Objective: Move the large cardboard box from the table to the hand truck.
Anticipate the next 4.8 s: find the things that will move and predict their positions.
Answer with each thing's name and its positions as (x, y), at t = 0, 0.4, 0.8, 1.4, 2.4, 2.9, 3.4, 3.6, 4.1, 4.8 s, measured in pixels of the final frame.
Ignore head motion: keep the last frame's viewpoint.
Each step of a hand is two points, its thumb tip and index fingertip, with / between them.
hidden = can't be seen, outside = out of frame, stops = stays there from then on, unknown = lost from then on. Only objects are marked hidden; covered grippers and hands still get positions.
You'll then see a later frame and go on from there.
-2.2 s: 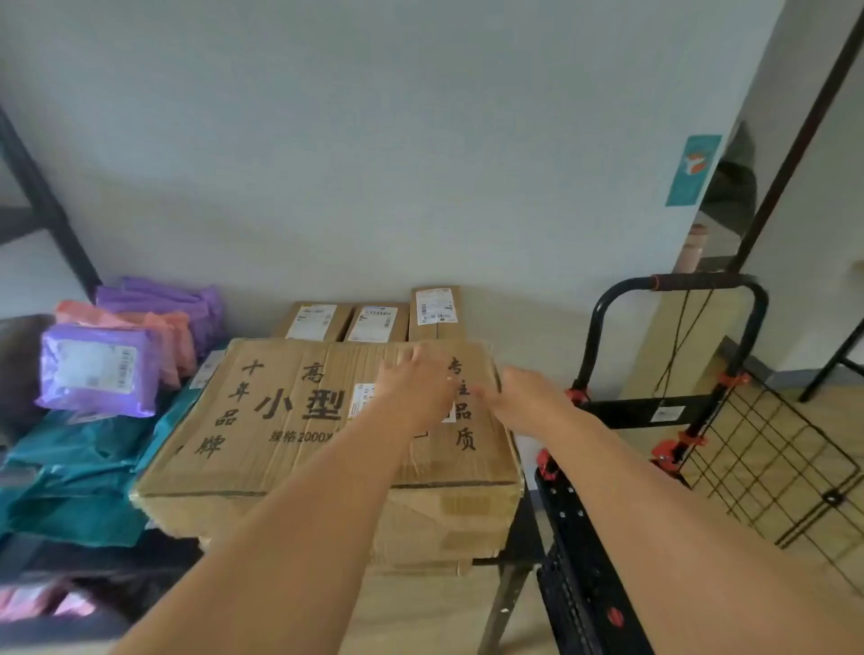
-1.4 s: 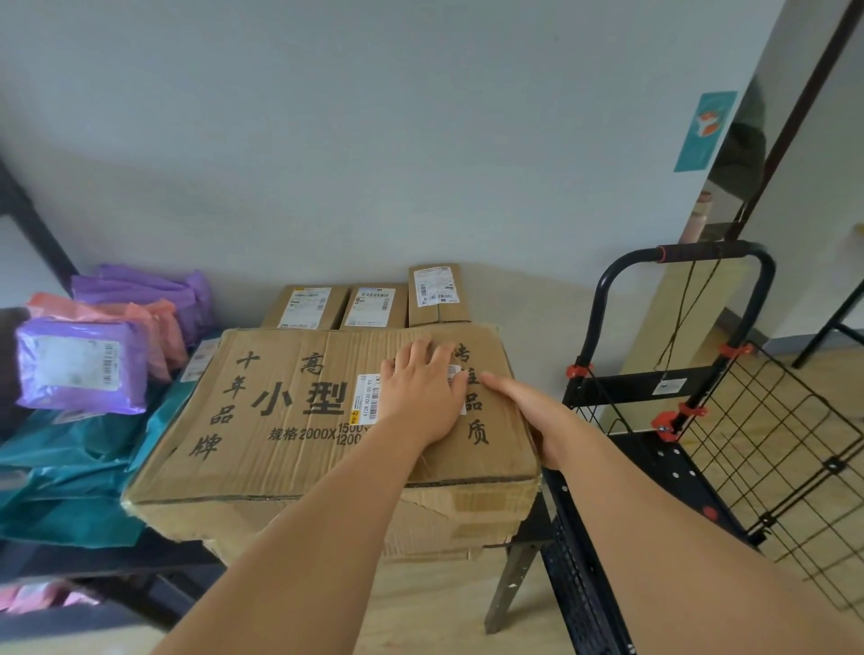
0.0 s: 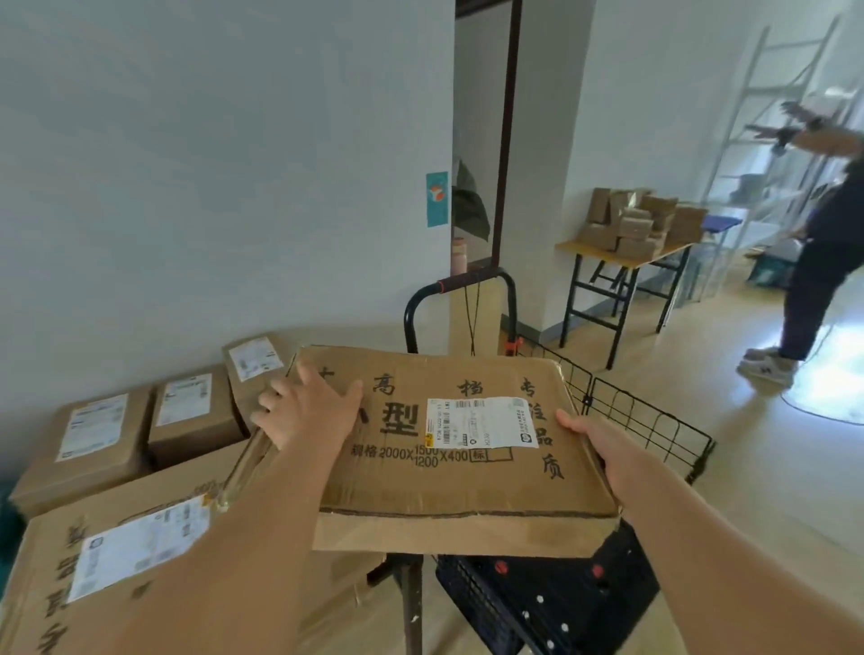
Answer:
large cardboard box with glossy tape: (432, 439) (550, 410) (621, 408) (601, 403) (587, 513) (578, 549) (572, 562) (572, 569) (577, 571) (559, 571)
left hand: (357, 379)/(298, 361) (477, 363)/(424, 351) (547, 384)/(503, 371) (540, 394)/(503, 380) (547, 501)/(512, 514) (542, 542)/(500, 545) (540, 563)/(509, 570) (538, 567)/(507, 577) (543, 566)/(509, 576) (558, 507)/(535, 501)
right hand: (550, 418)/(550, 435) (652, 381)/(643, 408) (707, 370)/(708, 389) (661, 366)/(670, 375) (618, 452)/(627, 457) (611, 486)/(614, 493) (588, 500)/(591, 491) (590, 507)/(593, 496) (598, 509)/(599, 500) (577, 477)/(578, 480)

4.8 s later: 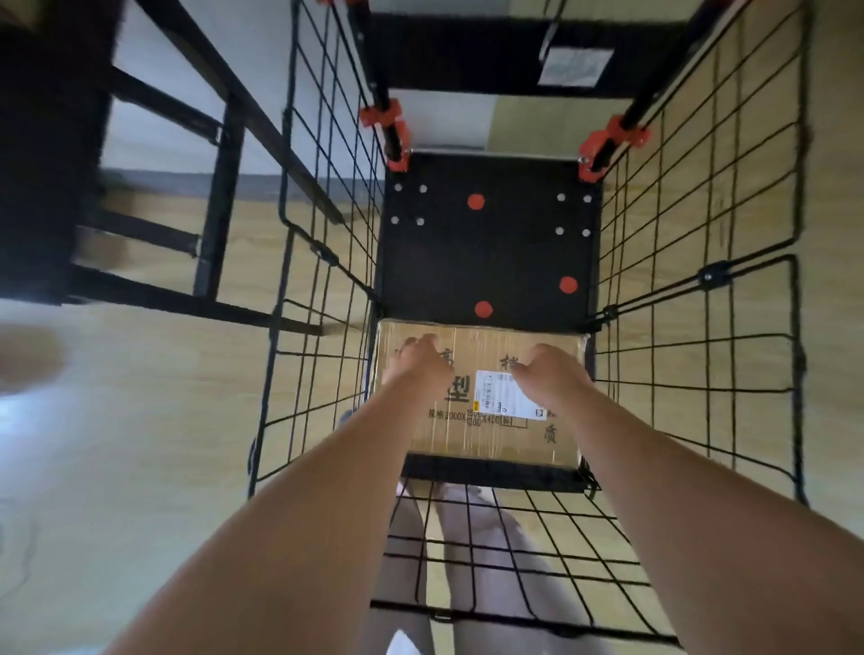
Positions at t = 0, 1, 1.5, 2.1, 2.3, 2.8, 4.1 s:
left hand: (433, 372)/(433, 332) outside outside outside outside outside outside
right hand: (518, 363)/(527, 363) (56, 341)/(97, 334) outside outside outside outside outside

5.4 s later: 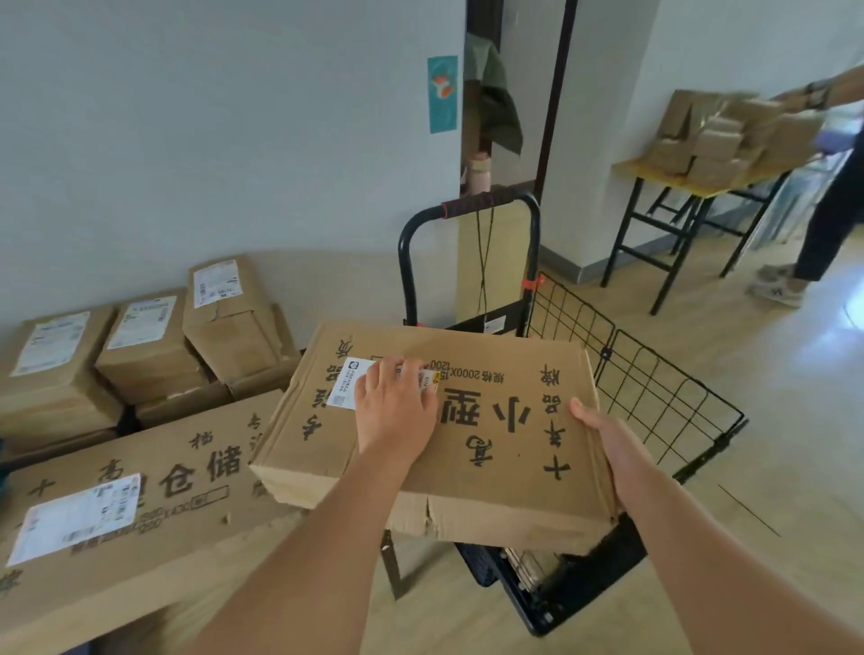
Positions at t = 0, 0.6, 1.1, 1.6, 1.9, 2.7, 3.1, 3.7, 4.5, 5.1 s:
large cardboard box with torn side: (439, 425) (629, 396) (606, 348) (584, 330) (560, 336) (526, 354) (516, 359) (509, 419) (508, 431) (514, 415)
left hand: (428, 379)/(421, 365) (570, 358)/(548, 340) (524, 320)/(484, 317) (518, 325)/(475, 316) (502, 341)/(458, 334) (484, 363)/(449, 363) (480, 377)/(447, 375) (483, 443)/(457, 441) (493, 460)/(454, 451) (512, 432)/(486, 418)
right hand: (563, 406)/(563, 425) (742, 391)/(727, 410) (701, 332)/(696, 348) (656, 308)/(666, 316) (624, 325)/(636, 320) (584, 342)/(582, 333) (574, 351)/(571, 342) (563, 409)/(558, 400) (554, 428)/(553, 411) (548, 408)/(541, 398)

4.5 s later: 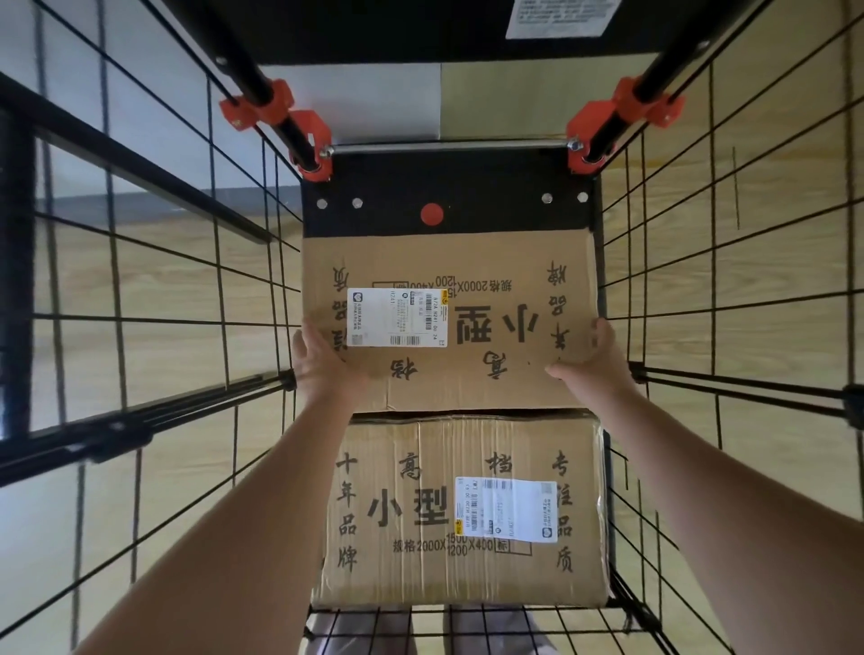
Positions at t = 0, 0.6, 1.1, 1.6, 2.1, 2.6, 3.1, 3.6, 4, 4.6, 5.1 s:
left hand: (376, 368)/(312, 311) (401, 383)/(375, 305) (326, 475)/(289, 362) unknown
right hand: (546, 368)/(581, 325) (532, 377)/(548, 326) (516, 455)/(496, 410) unknown

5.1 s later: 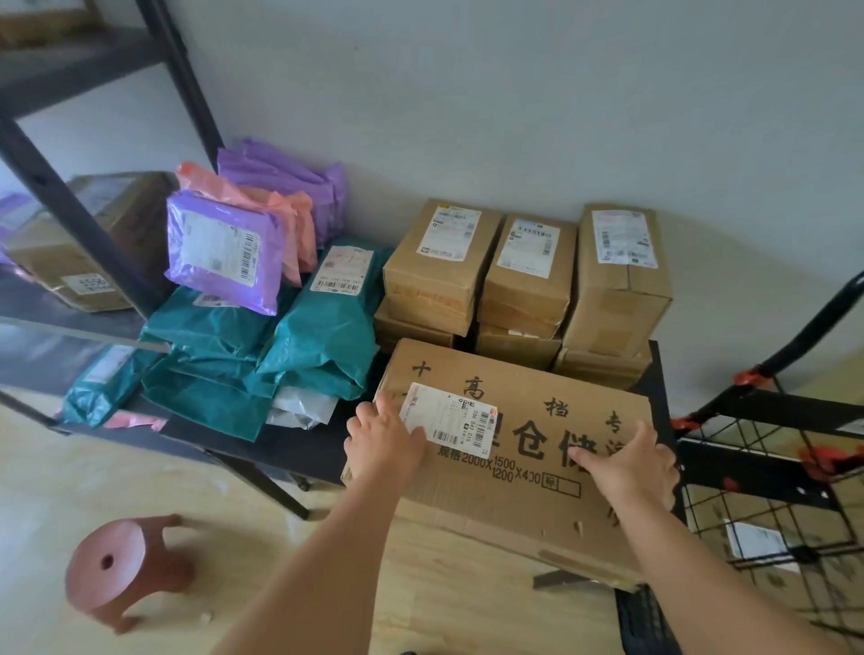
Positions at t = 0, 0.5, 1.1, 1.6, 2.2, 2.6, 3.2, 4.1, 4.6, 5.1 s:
large cardboard box printed 仓储: (510, 446) (523, 464) (539, 479) (591, 489) (656, 574) (807, 601) outside outside outside outside
left hand: (416, 422)/(382, 388) (434, 431)/(393, 413) (438, 451)/(400, 471) (491, 476)/(445, 488) (534, 566)/(477, 570) (673, 570)/(594, 557) outside outside/(849, 531) (839, 646)/(787, 623) outside
right hand: (565, 451)/(632, 428) (590, 459)/(668, 432) (620, 456)/(680, 446) (703, 459)/(741, 468) (828, 583)/outside outside outside outside outside outside

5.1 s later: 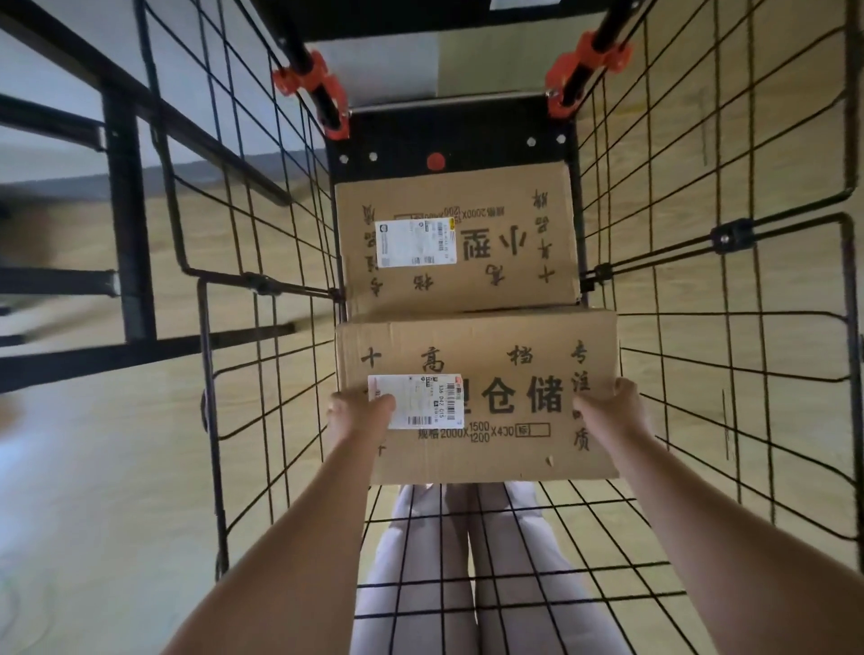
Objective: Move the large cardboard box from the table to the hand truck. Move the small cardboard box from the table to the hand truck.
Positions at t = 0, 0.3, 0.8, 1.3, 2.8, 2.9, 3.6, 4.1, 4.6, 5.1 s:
large cardboard box printed 仓储: (478, 396) (475, 394) (477, 397) (458, 389) (458, 389) (458, 389) hidden hidden hidden hidden
left hand: (386, 406)/(353, 403) (381, 407)/(344, 403) (373, 417)/(349, 414) (407, 417)/(372, 387) outside outside outside outside unknown
right hand: (575, 400)/(597, 388) (571, 395)/(598, 384) (571, 394)/(597, 382) (536, 393)/(548, 369) outside outside outside outside unknown

